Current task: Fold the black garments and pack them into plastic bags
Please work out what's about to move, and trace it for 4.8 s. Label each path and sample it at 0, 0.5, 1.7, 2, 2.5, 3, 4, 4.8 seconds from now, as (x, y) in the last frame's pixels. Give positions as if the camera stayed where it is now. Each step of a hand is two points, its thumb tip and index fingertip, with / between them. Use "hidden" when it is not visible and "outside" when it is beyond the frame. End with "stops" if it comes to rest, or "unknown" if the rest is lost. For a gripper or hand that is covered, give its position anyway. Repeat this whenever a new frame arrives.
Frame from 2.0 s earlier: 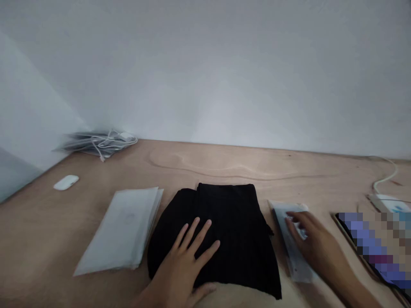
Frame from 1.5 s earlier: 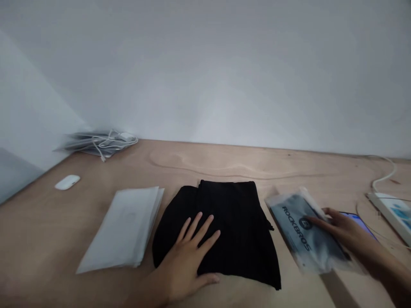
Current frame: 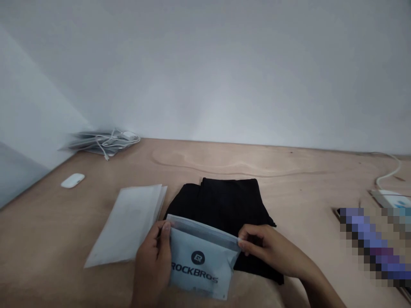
frosted ROCKBROS zip bag: (200, 258) (218, 286) (131, 223) (128, 221) stops
black balaclava: (200, 260) (222, 280) (223, 252) (223, 246) (225, 246) (227, 246) (222, 229) (224, 235)
left hand: (168, 223)/(172, 230) (199, 237)/(207, 240) (122, 209)/(118, 208) (231, 263)/(220, 216) (211, 244)/(211, 213) (202, 232)/(210, 219) (188, 198)/(190, 199) (207, 205)/(211, 194)
right hand: (239, 244)/(242, 252) (216, 277)/(205, 271) (249, 214)/(247, 210) (227, 224)/(221, 219) (228, 233)/(222, 218) (241, 216)/(237, 213) (264, 188)/(265, 191) (250, 186)/(254, 188)

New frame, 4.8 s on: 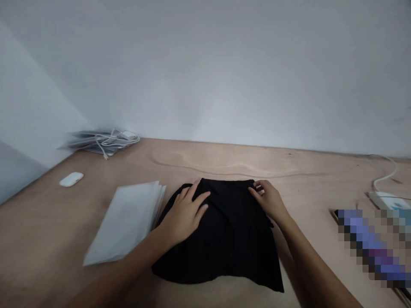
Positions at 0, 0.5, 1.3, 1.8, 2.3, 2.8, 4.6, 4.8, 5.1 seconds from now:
black balaclava: (222, 234) (219, 228) (219, 191) (218, 162) (219, 163) (219, 163) (219, 227) (223, 236) (222, 242)
pile of black balaclavas: (220, 229) (220, 229) (219, 193) (218, 163) stops
left hand: (205, 205)/(210, 194) (206, 189)/(209, 175) (183, 210)/(210, 199) (192, 177)/(210, 169) (151, 233)/(159, 210) (186, 226)/(194, 208) (175, 258)/(187, 260) (199, 254)/(208, 230) (201, 253)/(210, 230)
right hand: (248, 186)/(252, 189) (250, 179)/(252, 182) (242, 221)/(233, 202) (238, 183)/(232, 171) (247, 186)/(248, 174) (234, 222)/(227, 218) (279, 245)/(266, 240) (265, 262)/(253, 241) (253, 261)/(245, 237)

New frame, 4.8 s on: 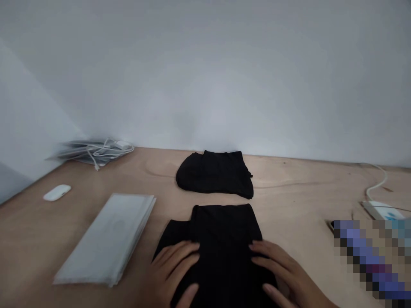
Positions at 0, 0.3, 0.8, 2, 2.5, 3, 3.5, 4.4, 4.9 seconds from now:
black balaclava: (218, 257) (218, 262) (217, 276) (215, 248) (221, 250) (225, 249) (229, 249) (225, 258) (222, 248)
left hand: (193, 279)/(203, 250) (195, 277)/(205, 249) (159, 305)/(175, 289) (174, 244)/(164, 232) (173, 251)/(177, 239) (207, 261)/(207, 239) (201, 263)/(210, 250) (210, 253)/(218, 247) (214, 240)/(221, 223)
right hand: (264, 285)/(250, 262) (252, 284)/(243, 256) outside (243, 247)/(243, 222) (196, 248)/(198, 224) (231, 223)/(229, 204) (223, 279)/(211, 258) (245, 266)/(237, 249) (231, 258)/(222, 238)

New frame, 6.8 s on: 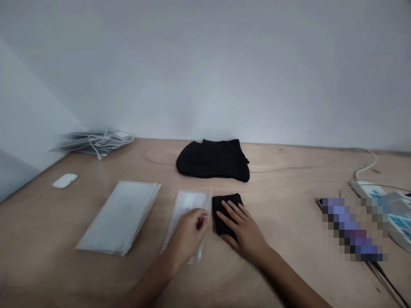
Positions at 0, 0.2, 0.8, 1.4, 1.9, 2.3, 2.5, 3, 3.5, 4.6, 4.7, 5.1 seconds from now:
frosted ROCKBROS zip bag: (188, 224) (193, 227) (193, 227) (186, 223) (185, 224) (184, 223) (186, 225) (187, 234) (191, 234) (190, 228) (192, 230) (205, 237)
black balaclava: (228, 215) (230, 218) (227, 221) (217, 219) (216, 223) (214, 221) (214, 219) (203, 224) (195, 231) (190, 228) (191, 230) (203, 237)
left hand: (203, 218)/(209, 216) (212, 225)/(221, 226) (207, 218)/(216, 218) (202, 218)/(211, 219) (202, 224)/(211, 220) (204, 226)/(213, 224) (202, 220)/(212, 220) (202, 221)/(212, 223) (208, 222)/(216, 224) (200, 256)/(210, 241) (204, 261)/(210, 248) (223, 281)/(224, 280)
right hand: (225, 234)/(216, 214) (227, 235)/(218, 213) (232, 242)/(214, 220) (206, 240)/(198, 221) (218, 249)/(204, 225) (215, 245)/(201, 227) (226, 241)/(212, 219) (215, 247)/(204, 223) (208, 237)/(198, 228) (216, 263)/(214, 267) (219, 263)/(216, 267) (229, 201)/(229, 207)

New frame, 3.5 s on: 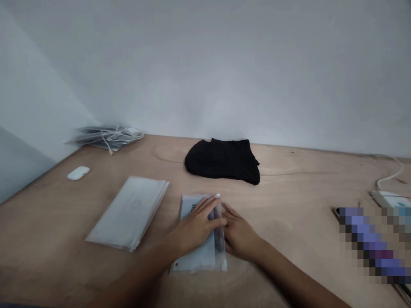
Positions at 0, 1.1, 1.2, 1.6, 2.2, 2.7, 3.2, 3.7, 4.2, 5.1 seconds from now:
frosted ROCKBROS zip bag: (200, 234) (199, 228) (201, 231) (214, 239) (220, 231) (293, 230) (301, 230) (306, 231) stops
black balaclava: (203, 231) (198, 228) (200, 231) (213, 239) (219, 231) (291, 229) (299, 230) (305, 231) stops
black balaclava: (223, 160) (223, 160) (223, 160) (223, 160) (223, 160) (223, 160) (223, 160) (222, 158) (221, 180) (229, 232)
left hand: (216, 223)/(224, 225) (207, 257)/(217, 242) (212, 262)/(218, 249) (232, 286)/(232, 284) (231, 241)/(230, 212) (203, 227)/(203, 207) (199, 217)/(201, 205) (199, 172)/(202, 172) (187, 203)/(193, 205) (182, 215)/(188, 214)
right hand: (215, 238)/(205, 228) (224, 265)/(222, 269) (227, 266)/(224, 269) (237, 202)/(237, 208) (236, 214)/(235, 221) (272, 215)/(275, 202) (278, 207)/(282, 195) (255, 178)/(249, 175) (272, 211)/(259, 207) (274, 228)/(271, 237)

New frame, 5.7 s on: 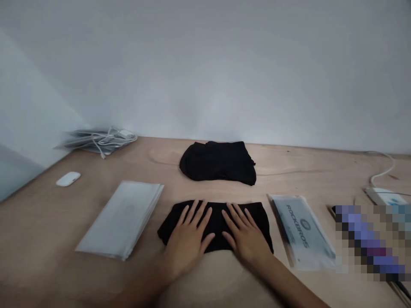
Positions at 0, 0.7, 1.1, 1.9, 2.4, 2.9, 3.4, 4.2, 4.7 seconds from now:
black balaclava: (217, 226) (220, 227) (217, 229) (219, 230) (218, 232) (226, 231) (220, 246) (220, 223) (223, 224)
left hand: (212, 234)/(214, 210) (180, 222)/(179, 219) (180, 224)/(183, 218) (179, 243)/(180, 238) (197, 228)/(193, 224) (200, 225)/(206, 218) (194, 276)/(210, 261) (212, 211)/(215, 205) (164, 197)/(164, 190)
right hand: (226, 231)/(221, 212) (241, 226)/(241, 206) (221, 224)/(219, 205) (192, 226)/(191, 210) (232, 205)/(227, 191) (219, 270)/(212, 237) (240, 289)/(221, 267) (233, 232)/(224, 217) (230, 244)/(230, 224)

